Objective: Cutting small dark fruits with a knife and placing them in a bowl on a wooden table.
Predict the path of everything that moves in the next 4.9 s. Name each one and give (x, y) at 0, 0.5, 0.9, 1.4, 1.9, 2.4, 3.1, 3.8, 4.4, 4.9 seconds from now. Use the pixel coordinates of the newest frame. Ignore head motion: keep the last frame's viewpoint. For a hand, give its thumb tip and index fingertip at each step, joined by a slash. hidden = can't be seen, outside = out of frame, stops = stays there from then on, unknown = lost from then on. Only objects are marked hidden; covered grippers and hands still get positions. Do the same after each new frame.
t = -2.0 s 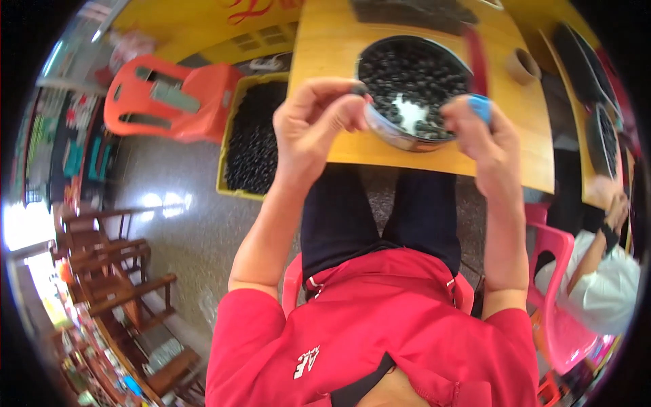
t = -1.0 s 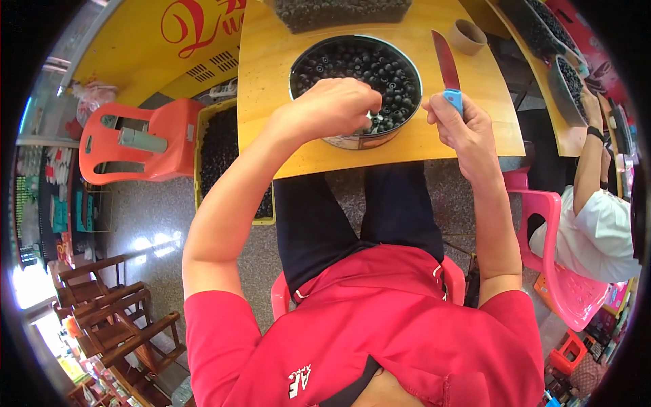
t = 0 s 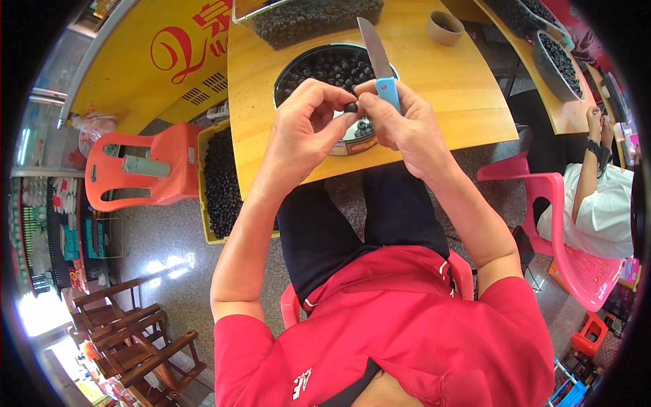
knife with blue handle: (384, 76) (380, 78) (383, 72) (382, 72) (354, 111) (356, 110) (370, 78) (449, 82) (452, 86) (446, 86)
left hand: (353, 116)/(348, 106) (356, 116)/(354, 106) (354, 115)/(351, 106) (355, 116)/(353, 104) (343, 111)/(344, 100) (345, 114)/(345, 102) (346, 125)/(343, 109) (232, 174)/(227, 173) (257, 129)/(257, 120) (355, 122)/(359, 118)
right hand: (363, 100)/(358, 97) (367, 99)/(358, 97) (367, 96)/(360, 93) (369, 95)/(357, 96) (371, 119)/(374, 108) (376, 115)/(375, 103) (358, 104)/(358, 118) (437, 91)/(433, 99) stops

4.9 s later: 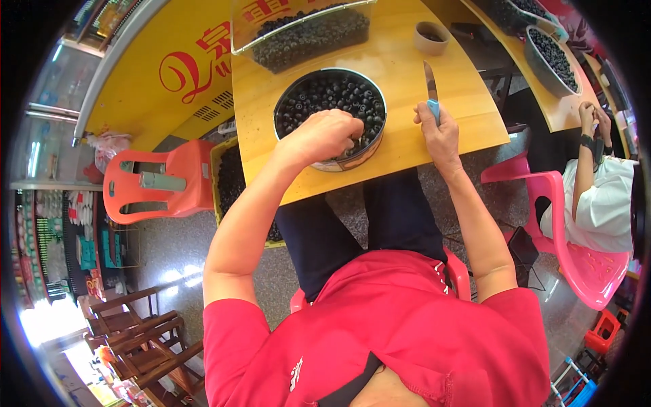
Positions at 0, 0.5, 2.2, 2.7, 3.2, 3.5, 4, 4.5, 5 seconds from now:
knife with blue handle: (432, 98) (430, 99) (363, 89) (359, 97) (340, 127) (340, 126) (352, 114) (346, 101) (320, 134)
small dark round fruit: hidden hidden (343, 120) (336, 125) (335, 122) (333, 122) (333, 130) (332, 131) (312, 132)
left hand: (349, 140)/(353, 135) (348, 134)/(347, 122) (344, 129)/(342, 119) (336, 134)/(336, 125) (333, 131)/(332, 121) (330, 132)/(329, 125) (332, 139)/(329, 128) (332, 142)/(327, 130) (310, 142)/(309, 132)
right hand: (421, 105)/(417, 112) (420, 109)/(418, 115) (350, 112)/(351, 116) (352, 117)/(350, 120) (355, 133)/(355, 123) (356, 133)/(357, 121) (364, 123)/(366, 117) (336, 122)/(339, 132) (336, 138)/(337, 131)

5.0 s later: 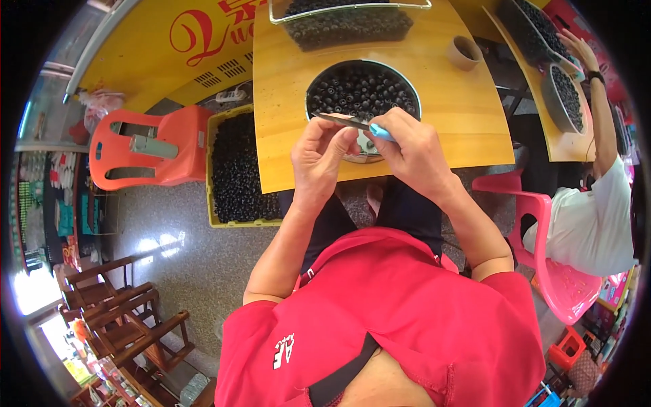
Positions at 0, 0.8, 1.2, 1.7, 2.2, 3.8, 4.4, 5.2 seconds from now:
knife with blue handle: (361, 125) (424, 93) (433, 104) (438, 113) (419, 104) (381, 111) (382, 119) (379, 111)
small dark round fruit: hidden hidden hidden hidden (376, 96) (370, 112) (378, 112) (354, 138)
left hand: (351, 131)/(349, 121) (238, 163)/(233, 162) (232, 171)/(226, 169) (370, 138)/(372, 132) (374, 97)/(378, 93) (366, 117)/(367, 110) (372, 120)/(373, 113) (343, 144)/(342, 131)
right hand: (376, 132)/(379, 126) (422, 105)/(423, 105) (430, 115)/(429, 116) (435, 125)/(434, 126) (410, 119)/(409, 114) (392, 121)/(394, 113) (397, 128)/(398, 115) (373, 126)/(368, 137)

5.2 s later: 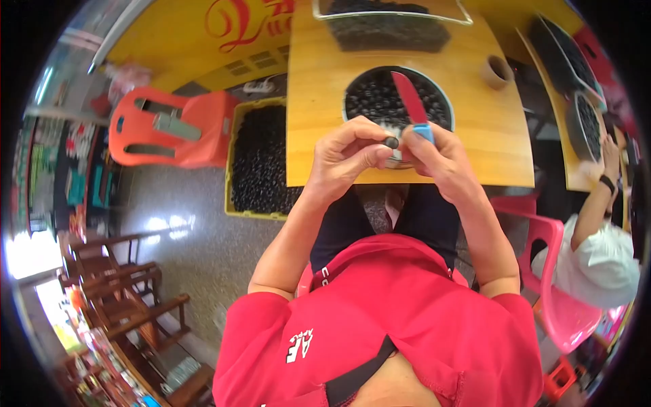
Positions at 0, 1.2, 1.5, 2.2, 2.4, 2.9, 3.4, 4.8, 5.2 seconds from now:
knife with blue handle: (418, 119) (486, 122) (493, 129) (456, 106) (448, 103) (451, 104) (453, 103) (443, 106) (444, 105)
small dark round fruit: hidden hidden hidden (422, 119) (414, 124) (419, 116) (421, 120) (417, 118) (392, 112)
left hand: (380, 147)/(380, 134) (358, 121)/(362, 113) (400, 134)/(403, 128) (421, 129)/(418, 112) (420, 133)/(421, 116) (416, 125)/(414, 113) (419, 129)/(421, 117) (414, 128)/(415, 115) (384, 120)/(385, 107)
right hand: (410, 133)/(404, 143) (475, 128)/(466, 134) (483, 136)/(474, 142) (442, 121)/(434, 120) (431, 120)/(424, 119) (432, 117)/(423, 115) (437, 118)/(428, 119) (430, 125)/(426, 129) (436, 120)/(425, 126)

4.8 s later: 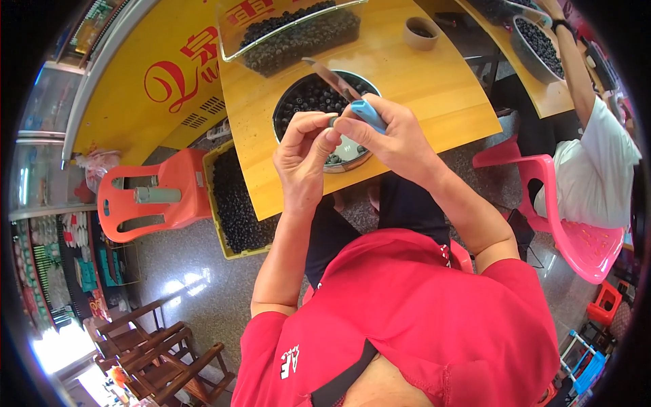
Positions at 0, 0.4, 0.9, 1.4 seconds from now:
knife with blue handle: (353, 98) (356, 95) (405, 86) (415, 89)
small dark round fruit: (334, 121) (309, 126) hidden hidden
left hand: (335, 131)/(332, 118) (304, 136)/(301, 124) (231, 208)/(225, 210) (326, 142)/(326, 137)
right hand: (345, 124)/(347, 127) (351, 115)/(347, 124) (399, 96)/(394, 103) (407, 98)/(402, 106)

